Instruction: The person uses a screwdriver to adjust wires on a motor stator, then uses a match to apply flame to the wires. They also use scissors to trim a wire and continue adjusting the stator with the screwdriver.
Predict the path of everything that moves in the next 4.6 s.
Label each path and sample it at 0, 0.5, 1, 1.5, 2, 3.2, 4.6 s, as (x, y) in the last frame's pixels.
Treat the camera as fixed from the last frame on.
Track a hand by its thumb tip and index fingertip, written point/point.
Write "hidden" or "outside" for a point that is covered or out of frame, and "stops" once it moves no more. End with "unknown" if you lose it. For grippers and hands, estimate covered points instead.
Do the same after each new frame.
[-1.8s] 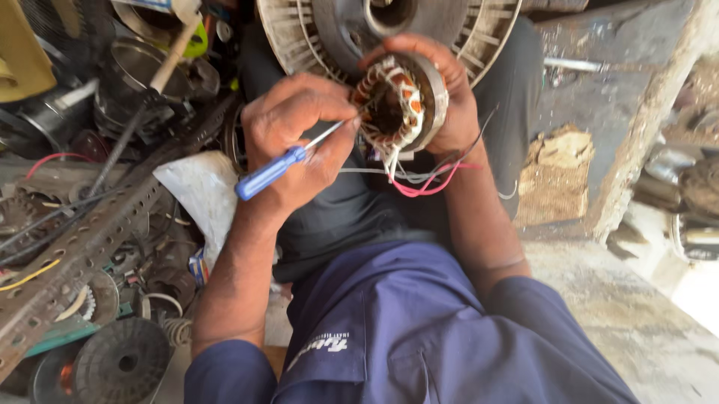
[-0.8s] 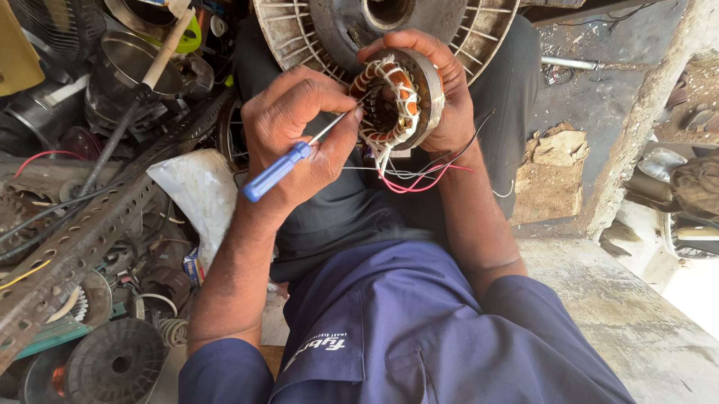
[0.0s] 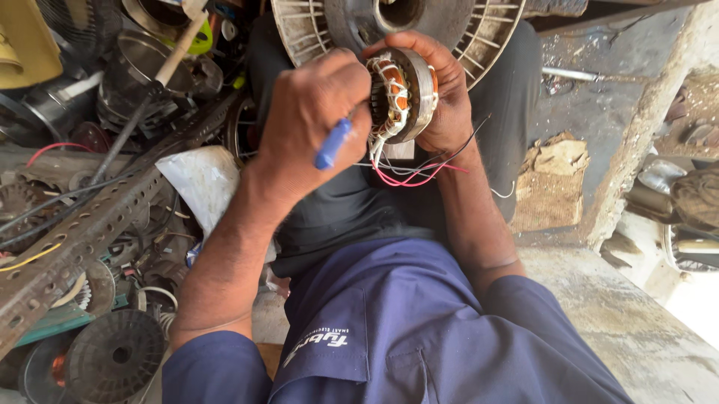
blue-handled screwdriver: (340, 132) (302, 134) (308, 132) (358, 139) (272, 148) (324, 135) (307, 137)
left hand: (356, 93)/(350, 103) (362, 92)/(350, 88) (366, 93)/(358, 88) (366, 87)/(365, 97) (347, 114)/(335, 111) (368, 98)/(370, 91) (364, 105)/(359, 100)
right hand: (389, 86)/(394, 41) (396, 84)/(391, 32) (398, 99)/(393, 37) (400, 81)/(394, 33) (405, 84)/(400, 27) (412, 80)/(405, 37) (394, 101)/(400, 48)

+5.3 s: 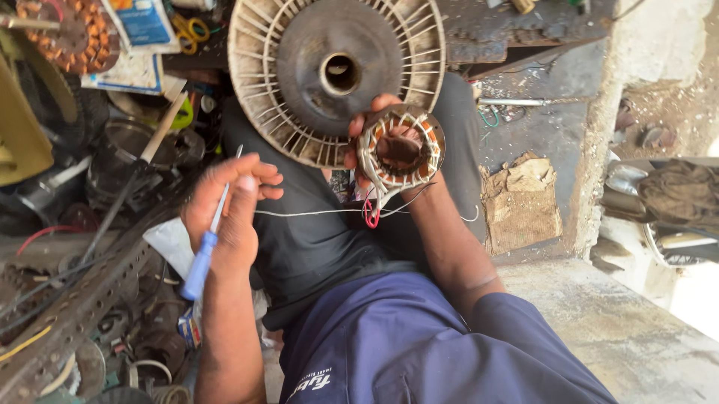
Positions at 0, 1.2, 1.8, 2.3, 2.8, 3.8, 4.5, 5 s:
motor stator with copper windings and lead wires: (400, 147) (420, 198) (436, 173) (421, 176) (374, 130) (340, 100) (333, 66) (333, 66)
blue-handled screwdriver: (210, 236) (405, 218) (378, 244) (372, 226) (372, 205) (297, 153) (427, 172) outside
left hand: (249, 175)/(251, 153) (423, 191)/(435, 154) (432, 222)/(405, 207) (419, 207)/(383, 198) (391, 171)/(382, 149) (319, 122)/(300, 112) (330, 181)/(308, 126) (242, 159)/(219, 136)
right hand: (422, 131)/(380, 105) (418, 189)/(411, 153) (425, 184)/(435, 139) (425, 171)/(438, 141) (461, 190)/(462, 178) (430, 202)/(456, 165) (453, 190)/(439, 183) outside

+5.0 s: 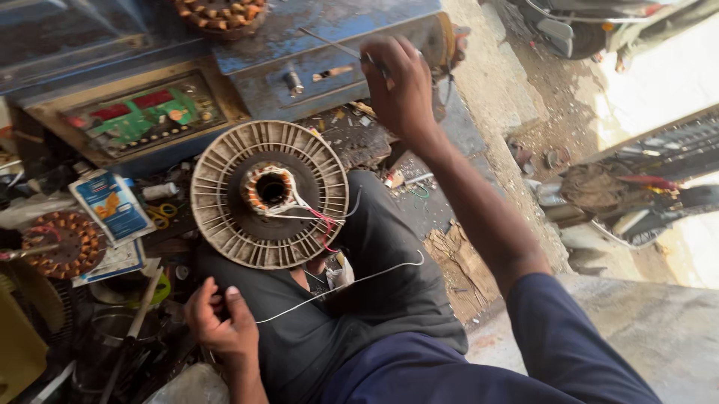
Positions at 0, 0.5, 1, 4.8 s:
blue-handled screwdriver: (354, 54) hidden hidden (329, 4)
left hand: (231, 291)/(207, 281) (231, 293)/(210, 281) (239, 286)/(221, 275) (258, 53)/outside

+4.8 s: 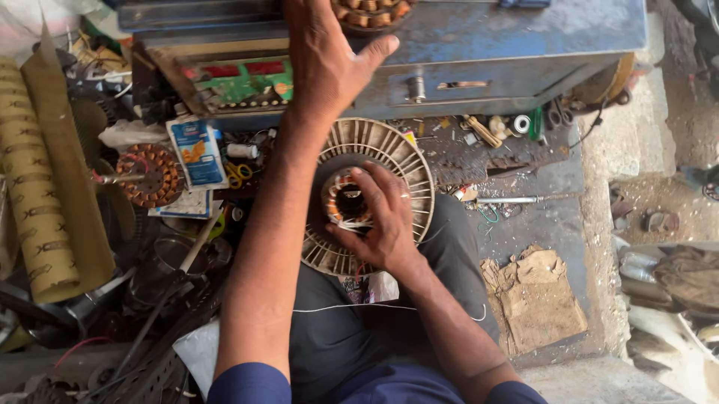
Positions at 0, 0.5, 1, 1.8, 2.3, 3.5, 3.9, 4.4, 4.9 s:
motor stator with copper windings and lead wires: (349, 199) (348, 203) (346, 211) (350, 215) (353, 208) (361, 182) (358, 179) (360, 178) (369, 178)
left hand: (394, 42)/outside (302, 202)/(289, 181) (315, 221)/(314, 209) (314, 220)/(306, 202) (315, 217)/(306, 197) (321, 188)/(311, 181) (317, 189)/(310, 184) (322, 187)/(312, 184) (324, 183)/(314, 181)
right hand: (333, 227)/(359, 171) (329, 230)/(358, 173) (335, 243)/(362, 181) (350, 250)/(367, 192) (351, 243)/(372, 186) (358, 218)/(377, 159) (355, 215)/(375, 157) (353, 213)/(371, 157) (360, 212)/(378, 156)

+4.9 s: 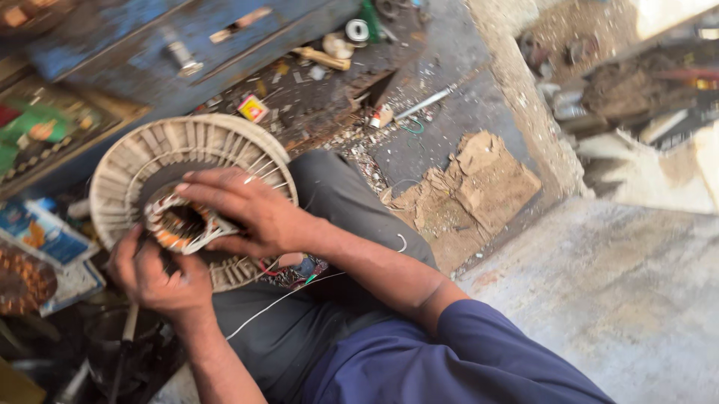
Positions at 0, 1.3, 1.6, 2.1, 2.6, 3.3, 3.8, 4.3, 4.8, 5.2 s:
motor stator with copper windings and lead wires: (180, 221) (200, 210) (188, 210) (177, 212) (153, 220) stops
yellow and red matchbox: (253, 109) (253, 109) (253, 109) (253, 109) (267, 150) (296, 231) (267, 253) (258, 262) (273, 255) (277, 258)
left hand: (172, 231)/(160, 235) (186, 221)/(168, 223) (179, 224)/(166, 223) (176, 227)/(165, 226) (172, 237)/(155, 231) (253, 217)/(262, 217) (184, 303)/(161, 302) (241, 280)/(219, 270) (265, 282)/(248, 271) (274, 288)/(256, 285)
right hand: (212, 249)/(183, 188) (218, 239)/(195, 180) (215, 236)/(190, 178) (232, 239)/(202, 178) (254, 113)/(241, 99) (304, 234)/(279, 220) (271, 249)/(248, 238) (263, 255)/(242, 245) (277, 259)/(269, 241) (282, 233)/(275, 240)

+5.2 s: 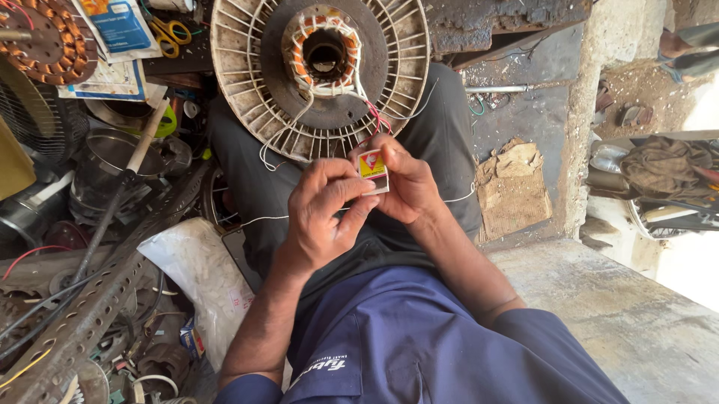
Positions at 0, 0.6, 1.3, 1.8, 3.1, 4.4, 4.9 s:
yellow and red matchbox: (372, 168) (364, 183) (361, 188) (353, 152) (333, 167) (312, 186) (312, 186)
matchstick: hidden hidden hidden (325, 150) (286, 113) (304, 106) (303, 105)
left hand: (375, 196)/(370, 183) (366, 211)/(370, 194) (365, 220)/(352, 210) (318, 153)/(316, 150) (274, 117)/(269, 111) (289, 101)/(286, 98) (289, 101)/(286, 98)
right hand: (389, 146)/(374, 150) (372, 158)/(358, 155) (375, 159)/(345, 161) (377, 156)/(357, 127) (328, 130)/(312, 121) (306, 146)/(291, 157) (306, 146)/(291, 158)

